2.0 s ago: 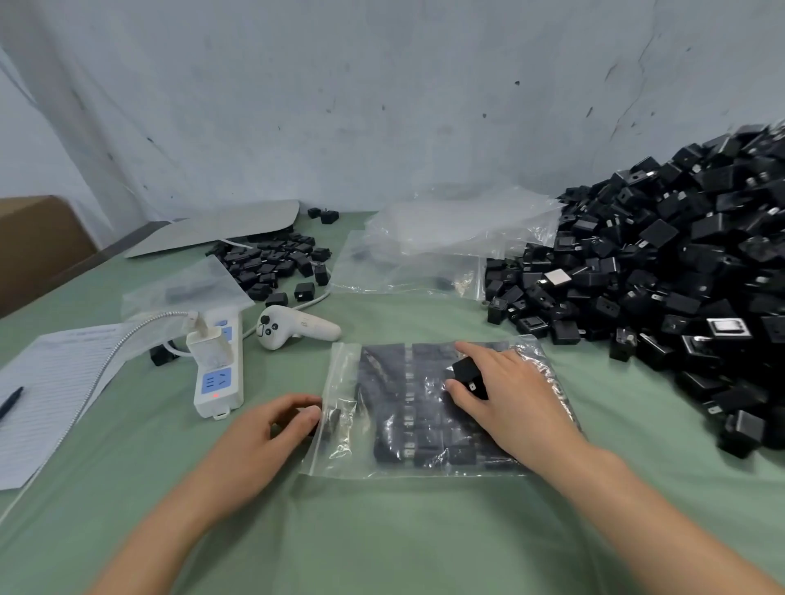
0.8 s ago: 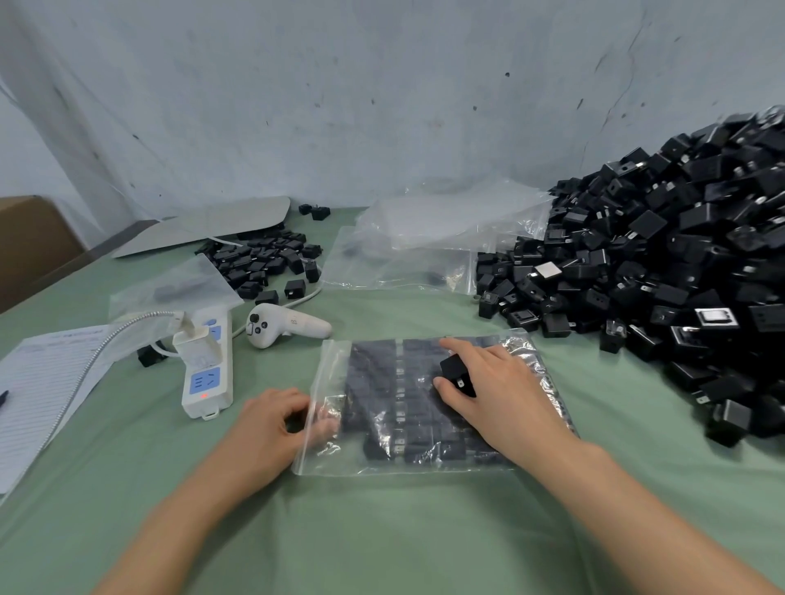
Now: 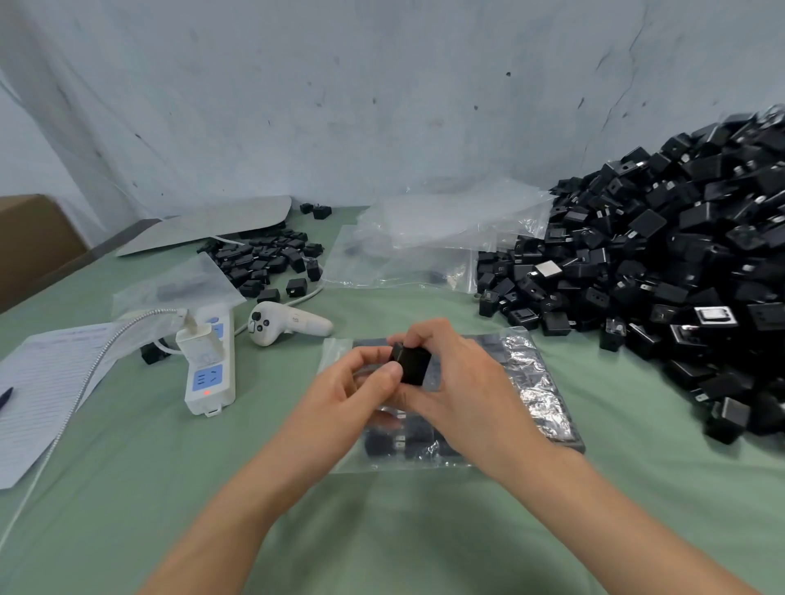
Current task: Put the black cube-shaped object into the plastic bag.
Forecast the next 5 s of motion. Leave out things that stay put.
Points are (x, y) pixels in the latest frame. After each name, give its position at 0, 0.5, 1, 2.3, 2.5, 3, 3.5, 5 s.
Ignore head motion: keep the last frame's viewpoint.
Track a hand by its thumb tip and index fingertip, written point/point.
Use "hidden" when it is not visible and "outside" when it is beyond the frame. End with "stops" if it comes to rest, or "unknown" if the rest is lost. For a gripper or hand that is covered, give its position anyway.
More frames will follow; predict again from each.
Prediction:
black cube charger: (410, 363) (276, 390) (295, 426) (342, 442) (349, 442) stops
left hand: (395, 371)/(404, 356) (283, 409)/(275, 377) (291, 451)/(300, 410) (320, 428)/(316, 379) (319, 428)/(325, 383) (346, 447)/(335, 386) (296, 408)/(300, 385) (252, 346)/(272, 341)
right hand: (378, 391)/(406, 352) (424, 370)/(422, 336) (444, 372)/(446, 348) (445, 371)/(446, 347) (446, 371)/(446, 347) (446, 370)/(447, 347) (577, 342)/(582, 315) (612, 379)/(624, 351)

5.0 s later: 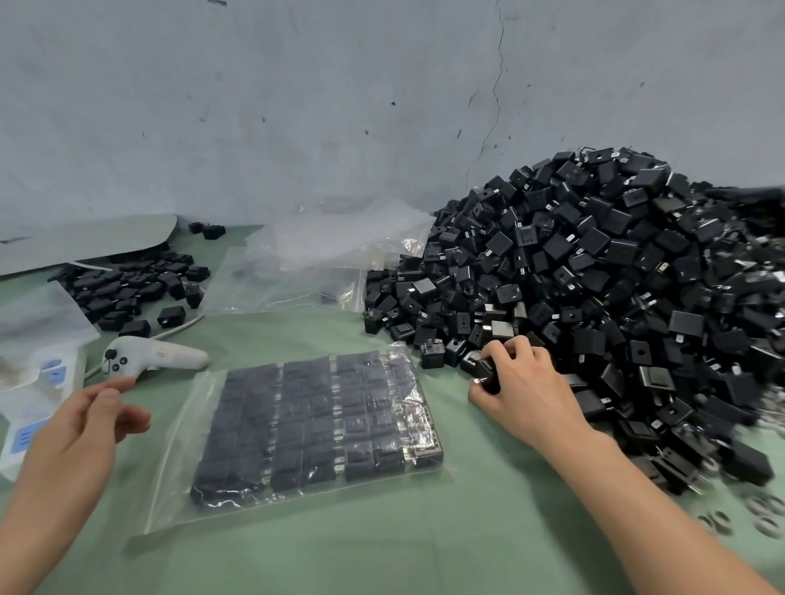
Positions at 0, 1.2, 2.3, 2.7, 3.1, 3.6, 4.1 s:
black cube charger: hidden (450, 341) (370, 352) (289, 380) (89, 465) (136, 442) (171, 412)
black cube charger: hidden (481, 327) (447, 332) (441, 381) (412, 417) (393, 346) (441, 361)
black cube charger: hidden (475, 355) (407, 352) (433, 407) (402, 449) (408, 379) hidden
black cube charger: hidden (472, 383) (432, 372) (439, 430) (419, 481) (420, 402) hidden
left hand: (94, 391)/(126, 381) (269, 356)/(288, 347) (361, 366)/(367, 342) (285, 393)/(267, 383) (88, 454)/(56, 435) (149, 442)/(128, 427) (174, 402)/(193, 404)
right hand: (473, 384)/(484, 357) (487, 309)/(448, 321) (453, 328)/(424, 321) (443, 361)/(427, 363) (411, 389)/(394, 406) (407, 322)/(399, 344) (439, 358)/(461, 372)

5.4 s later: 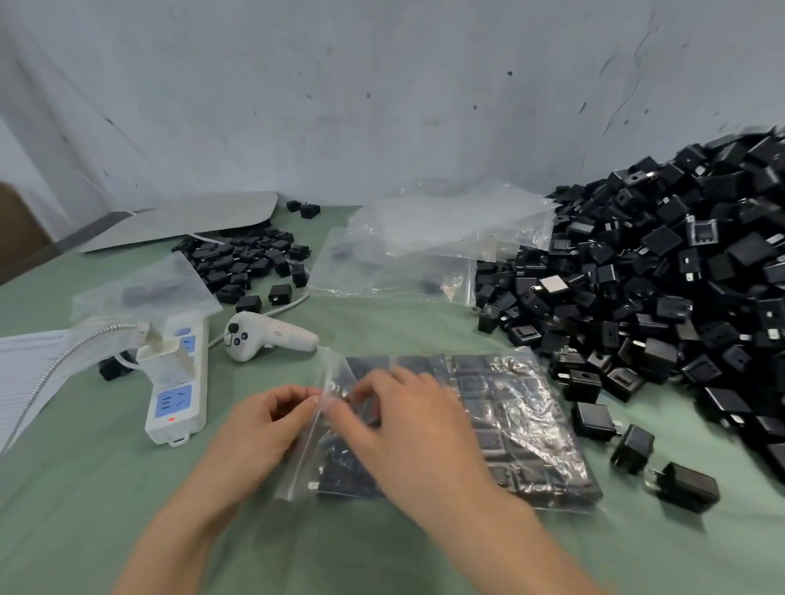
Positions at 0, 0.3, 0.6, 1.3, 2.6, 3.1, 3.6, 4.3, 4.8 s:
black cube charger: (583, 385) (583, 385) (583, 385) (572, 374) (322, 383) (299, 397) (318, 389) (347, 390) (348, 386)
left hand: (321, 401)/(333, 405) (299, 424)/(339, 408) (307, 365)/(331, 389) (298, 362)/(311, 363) (303, 364)/(319, 363) (286, 398)/(299, 396) (323, 376)/(321, 357) (368, 413)/(359, 386) (348, 391)/(363, 369)
right hand: (323, 399)/(345, 403) (318, 402)/(331, 408) (289, 394)/(307, 404) (563, 366)/(564, 354) (318, 403)/(303, 357) (396, 403)/(400, 367) (404, 394)/(413, 367) (406, 389)/(412, 358) (406, 389)/(411, 361)

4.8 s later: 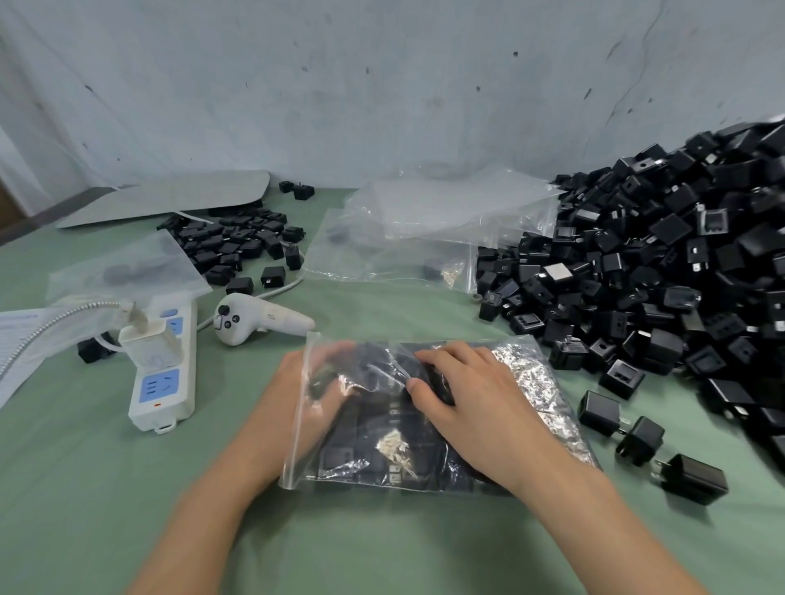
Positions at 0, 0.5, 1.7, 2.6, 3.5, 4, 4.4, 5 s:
black cube charger: (350, 372) (369, 374) hidden hidden hidden hidden hidden hidden
black cube charger: (600, 412) (600, 412) (600, 412) (600, 412) (600, 412) (600, 412) (579, 379) (537, 313)
left hand: (348, 377)/(364, 354) (366, 372)/(369, 381) (345, 374)/(359, 364) (355, 350)/(354, 330) (381, 386)/(376, 325) (368, 361)/(365, 322) (327, 343)/(339, 326) (303, 308)/(318, 296)
right hand: (410, 376)/(413, 347) (413, 378)/(413, 349) (412, 380)/(410, 350) (393, 384)/(392, 344) (434, 394)/(434, 344) (441, 374)/(432, 335) (532, 345)/(518, 311) (518, 334)/(526, 273)

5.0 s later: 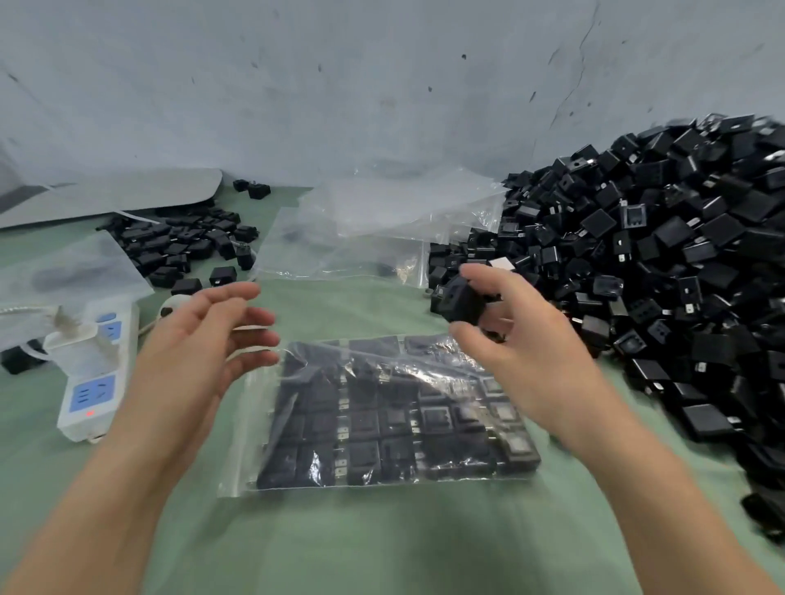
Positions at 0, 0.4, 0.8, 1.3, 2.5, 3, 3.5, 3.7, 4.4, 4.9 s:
black cube charger: (459, 301) (288, 326) (230, 363) (285, 362) hidden hidden hidden hidden hidden hidden
black cube charger: (566, 416) (566, 416) (566, 416) (566, 416) (566, 416) (568, 414) (401, 294) (341, 323) (258, 362) (275, 373)
left hand: (241, 306)/(255, 293) (285, 310)/(296, 310) (230, 356)/(254, 351) (283, 371)/(271, 315) (297, 344)/(312, 331) (205, 340)/(225, 327) (292, 297)/(318, 298) (329, 322)/(348, 312) (281, 378)/(282, 343) (277, 381)/(268, 344)
right hand: (451, 323)/(455, 265) (305, 353)/(308, 279) (398, 344)/(379, 321) (396, 346)/(379, 321) (362, 368)/(357, 331) (536, 422)/(532, 376) (367, 311)/(383, 240) (310, 349)/(311, 269) (408, 335)/(402, 297) (356, 370)/(356, 328)

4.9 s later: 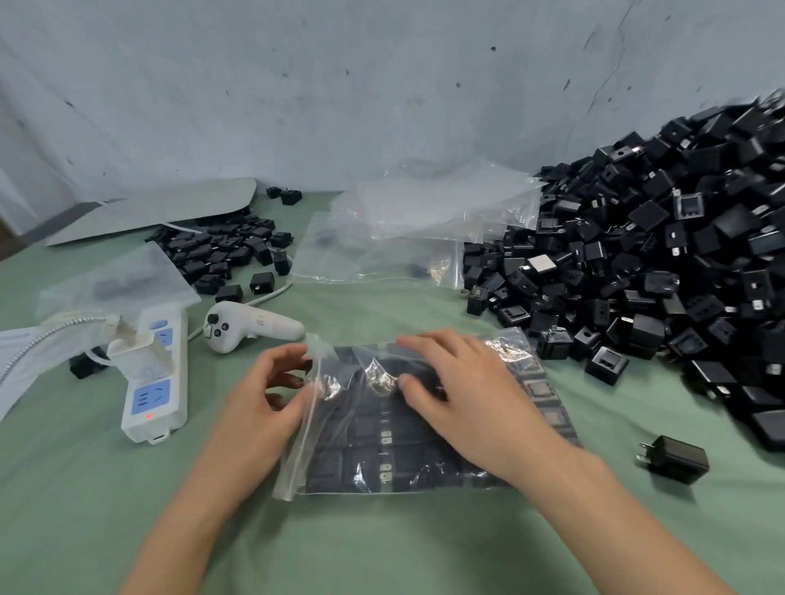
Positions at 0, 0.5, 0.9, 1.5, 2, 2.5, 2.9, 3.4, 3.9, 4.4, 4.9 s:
black cube charger: (678, 459) (678, 459) (678, 459) (678, 459) (678, 459) (669, 454) (550, 350) (325, 352) (252, 389) (294, 394) (335, 397)
left hand: (321, 385)/(311, 349) (331, 397)/(318, 337) (301, 390)/(306, 334) (326, 357)/(332, 338) (348, 384)/(352, 338) (252, 374)/(260, 353) (274, 344)/(290, 333) (307, 349)/(316, 326) (245, 392)/(251, 373) (306, 380)/(309, 372) (283, 362)/(296, 348)
right hand: (400, 374)/(396, 331) (304, 430)/(309, 369) (272, 421)/(260, 368) (470, 400)/(461, 351) (455, 370)/(462, 325) (610, 451)/(620, 415) (512, 357)/(511, 311) (316, 383)/(306, 302) (458, 305)/(460, 248) (492, 334)/(467, 309) (488, 337)/(463, 313)

